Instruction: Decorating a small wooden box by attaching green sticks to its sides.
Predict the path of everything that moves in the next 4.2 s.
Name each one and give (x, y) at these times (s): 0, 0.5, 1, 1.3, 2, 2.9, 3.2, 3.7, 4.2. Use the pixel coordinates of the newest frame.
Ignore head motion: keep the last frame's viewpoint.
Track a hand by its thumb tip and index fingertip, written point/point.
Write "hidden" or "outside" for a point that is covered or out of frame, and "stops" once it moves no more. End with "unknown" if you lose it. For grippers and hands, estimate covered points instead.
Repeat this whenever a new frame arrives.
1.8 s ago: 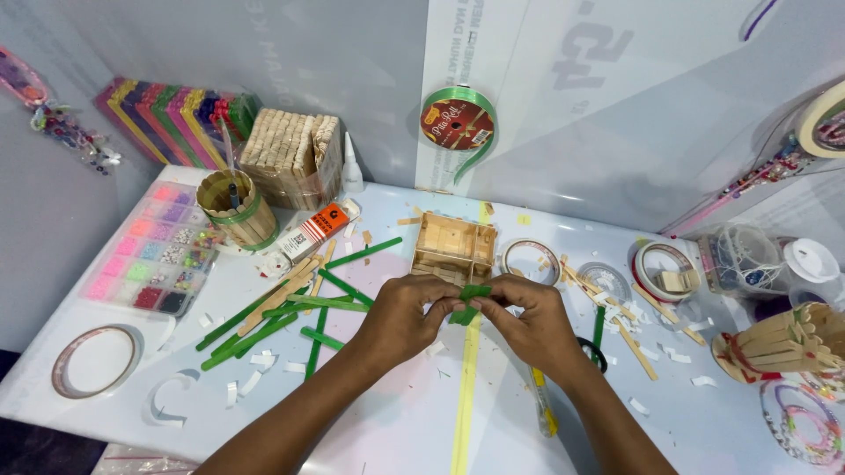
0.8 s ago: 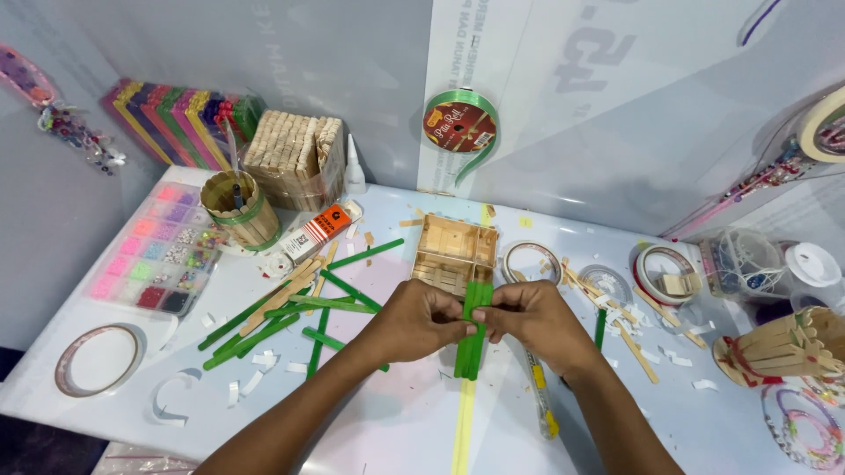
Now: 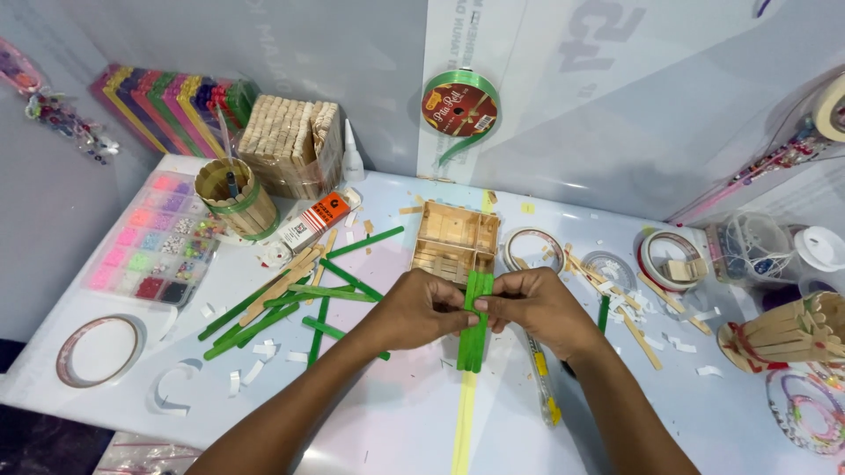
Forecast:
small wooden compartment box: (456, 243) (456, 243) (456, 243) (460, 228) (451, 225) (488, 257) stops
green craft stick: (482, 322) (558, 275) (542, 268) (548, 270) (543, 263) (484, 280) (484, 280) stops
green craft stick: (466, 322) (486, 351) stops
green craft stick: (474, 322) (498, 355) stops
left hand: (469, 321)/(469, 322) (519, 298)/(520, 289) (517, 299)/(517, 308) (507, 266)/(500, 259) (474, 271)/(472, 262) (467, 270)/(482, 257) stops
right hand: (478, 307)/(477, 305) (564, 255)/(582, 223) (554, 267)/(556, 232) (587, 250)/(584, 233) (588, 247)/(591, 234) (534, 257)/(536, 244) (529, 259)/(532, 247) stops

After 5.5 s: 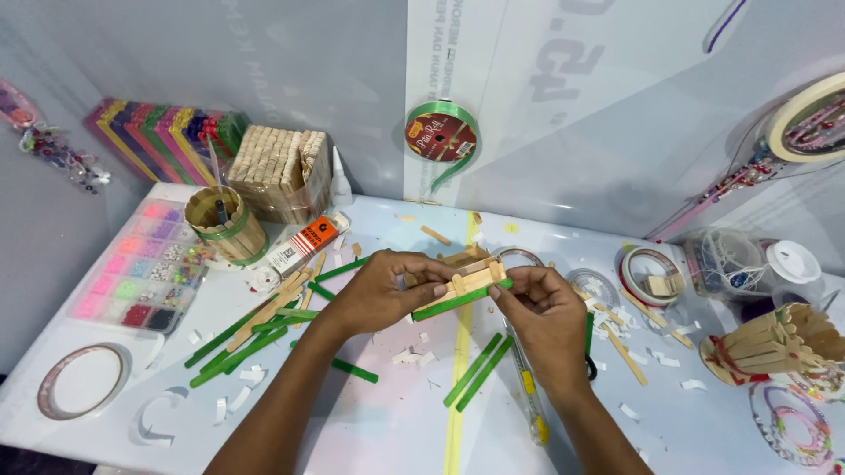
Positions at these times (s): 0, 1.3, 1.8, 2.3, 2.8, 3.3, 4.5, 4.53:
small wooden compartment box: (463, 276) (457, 273) (458, 269) (461, 271) (461, 272) (461, 271) (451, 259) (452, 261)
green craft stick: (461, 300) (457, 298) (453, 297) (453, 297) (453, 297) (455, 297) (479, 371) (479, 371)
left hand: (446, 290)/(458, 277) (436, 302)/(452, 257) (432, 301)/(446, 254) (434, 299)/(447, 250) (435, 301)/(448, 250) (440, 301)/(450, 251) (431, 277)/(433, 235) (431, 277)/(433, 235)
right hand: (490, 292)/(506, 274) (502, 290)/(514, 266) (509, 288)/(518, 266) (507, 288)/(518, 269) (507, 286)/(514, 270) (506, 286)/(513, 272) (577, 335)/(600, 344) (576, 335)/(598, 344)

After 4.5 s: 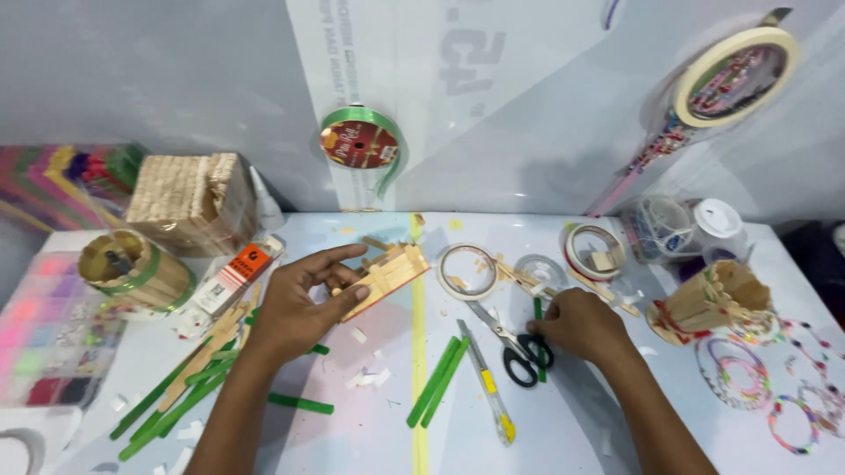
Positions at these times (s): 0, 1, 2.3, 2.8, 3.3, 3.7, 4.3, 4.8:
small wooden compartment box: (385, 274) (382, 275) (377, 269) (376, 269) (375, 269) (374, 268) (373, 285) (373, 291)
green craft stick: (539, 331) (493, 264) (397, 281) (390, 285) (390, 285) (391, 281) (390, 298) (389, 304)
left hand: (364, 296)/(362, 250) (363, 294)/(364, 249) (360, 292)/(362, 248) (361, 292)/(360, 247) (363, 296)/(360, 245) (363, 303)/(360, 244) (358, 318)/(361, 250) (357, 321)/(362, 249)
right hand: (526, 326)/(549, 330) (501, 260)/(518, 219) (416, 271)/(429, 250) (407, 275)/(422, 249) (404, 274)/(423, 250) (403, 271)/(424, 251) (420, 286)/(409, 252) (408, 305)/(401, 294)

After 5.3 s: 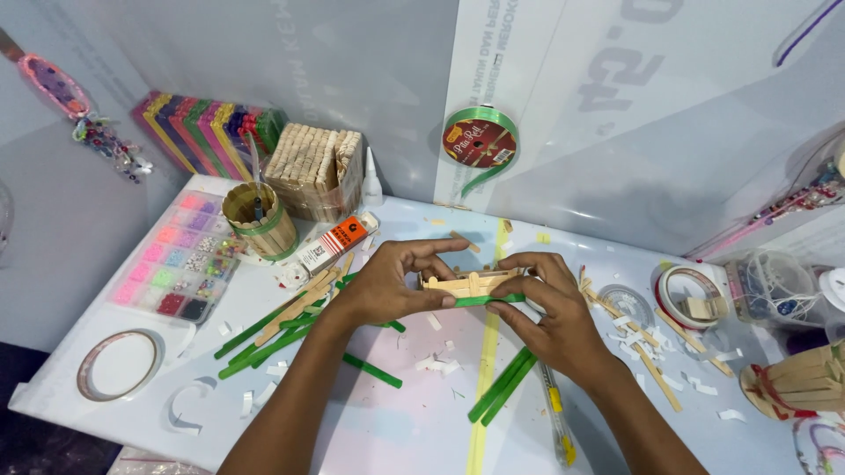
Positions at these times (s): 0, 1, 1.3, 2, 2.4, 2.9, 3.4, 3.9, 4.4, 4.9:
small wooden compartment box: (471, 285) (472, 290) (471, 295) (464, 271) (466, 283) (466, 281) (467, 277) (489, 256) (490, 249) (469, 262)
green craft stick: (477, 301) (472, 300) (471, 300) (465, 295) (461, 342) stops
green craft stick: (351, 277) (351, 277) (351, 277) (351, 277) (351, 277) (351, 277) (351, 277) (443, 249) (448, 243) (432, 250)
left hand: (454, 307)/(468, 245) (446, 287)/(465, 245) (447, 279)/(467, 244) (430, 297)/(445, 240) (434, 286)/(447, 244) (425, 269)/(426, 259) (431, 261)/(427, 254) (447, 261)/(462, 257) (453, 264)/(468, 251) (434, 249)/(419, 243)
right hand: (494, 303)/(493, 295) (493, 305)/(492, 297) (495, 307)/(492, 298) (489, 297)/(484, 291) (489, 316)/(484, 311) (474, 333)/(474, 313) (473, 325)/(473, 313) (498, 315)/(498, 303) (505, 306)/(503, 297) (496, 308)/(482, 300)

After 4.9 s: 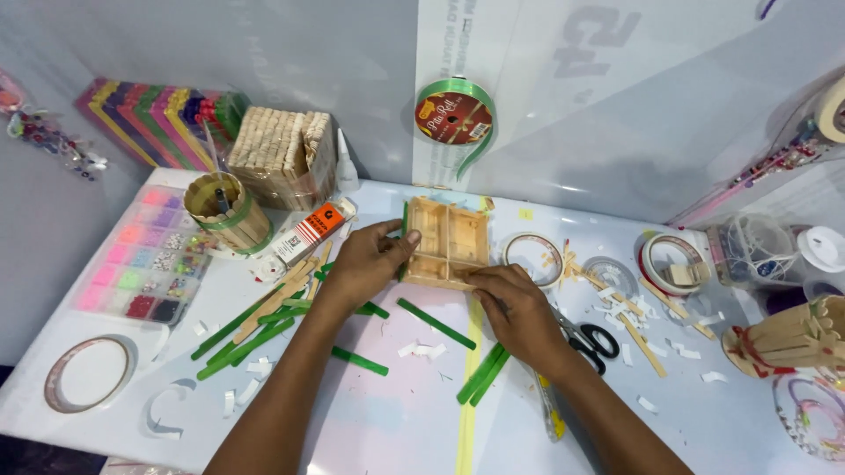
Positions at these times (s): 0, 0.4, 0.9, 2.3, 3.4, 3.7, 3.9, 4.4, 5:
green craft stick: (483, 372) (483, 372) (488, 371) (459, 263) (496, 302) (499, 297) (496, 296) (508, 305) (470, 304)
green craft stick: (478, 372) (478, 372) (482, 371) (477, 366) (502, 309) (505, 302) (502, 304) (486, 373) (486, 373)
green craft stick: (403, 235) (384, 244) (360, 256) stops
left hand: (411, 232)/(397, 227) (400, 229)/(386, 222) (392, 221)/(381, 219) (416, 257)/(421, 256) (481, 291)/(482, 285) (484, 284)/(486, 277) (481, 287)/(482, 284) (500, 312)/(492, 310) (470, 271)/(475, 273)
right hand: (479, 288)/(464, 281) (516, 323)/(498, 321) (511, 362)/(509, 354) (500, 366)/(492, 362) (502, 328)/(499, 311) (505, 320)/(505, 304) (509, 323)/(504, 309) (506, 320)/(499, 317) (526, 331)/(519, 316)

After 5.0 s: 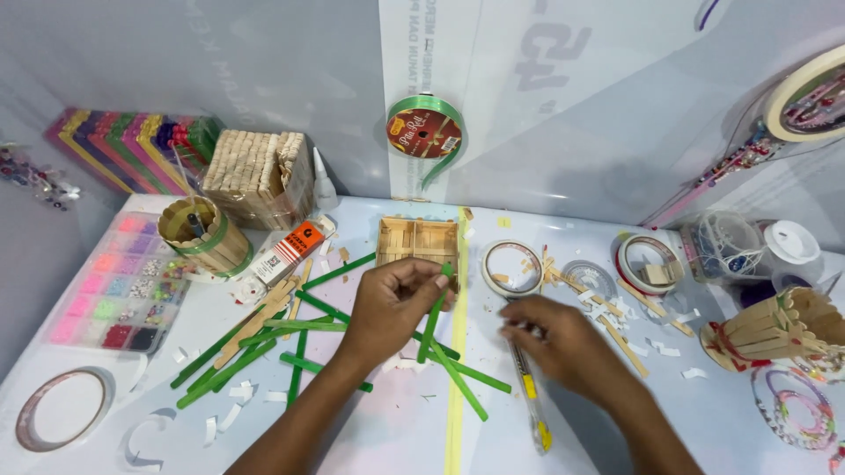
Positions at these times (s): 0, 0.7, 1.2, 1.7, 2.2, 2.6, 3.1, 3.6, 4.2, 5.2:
green craft stick: (434, 313) (418, 309) (437, 291) (452, 305) (462, 316) (463, 317) (463, 316) (459, 319) (437, 333) (457, 282)
black-handled scissors: (560, 337) (548, 333) (562, 355) (556, 358) (505, 346) (505, 347) (503, 345) (504, 343) (533, 320) hidden
left hand: (446, 280)/(451, 282) (439, 281)/(447, 277) (443, 289)/(450, 283) (459, 302)/(465, 298) (469, 317)/(477, 312) (470, 318)/(475, 312) (470, 316)/(477, 312) (471, 319)/(479, 313) (466, 306)/(472, 268) (429, 272)/(424, 265)
right hand: (507, 336)/(499, 322) (557, 363)/(554, 332) (584, 386)/(570, 359) (556, 392)/(540, 352) (506, 383)/(490, 338) (505, 384)/(488, 340) (503, 382)/(487, 329) (502, 381)/(491, 324) (532, 352)/(549, 322) (489, 303)/(482, 300)

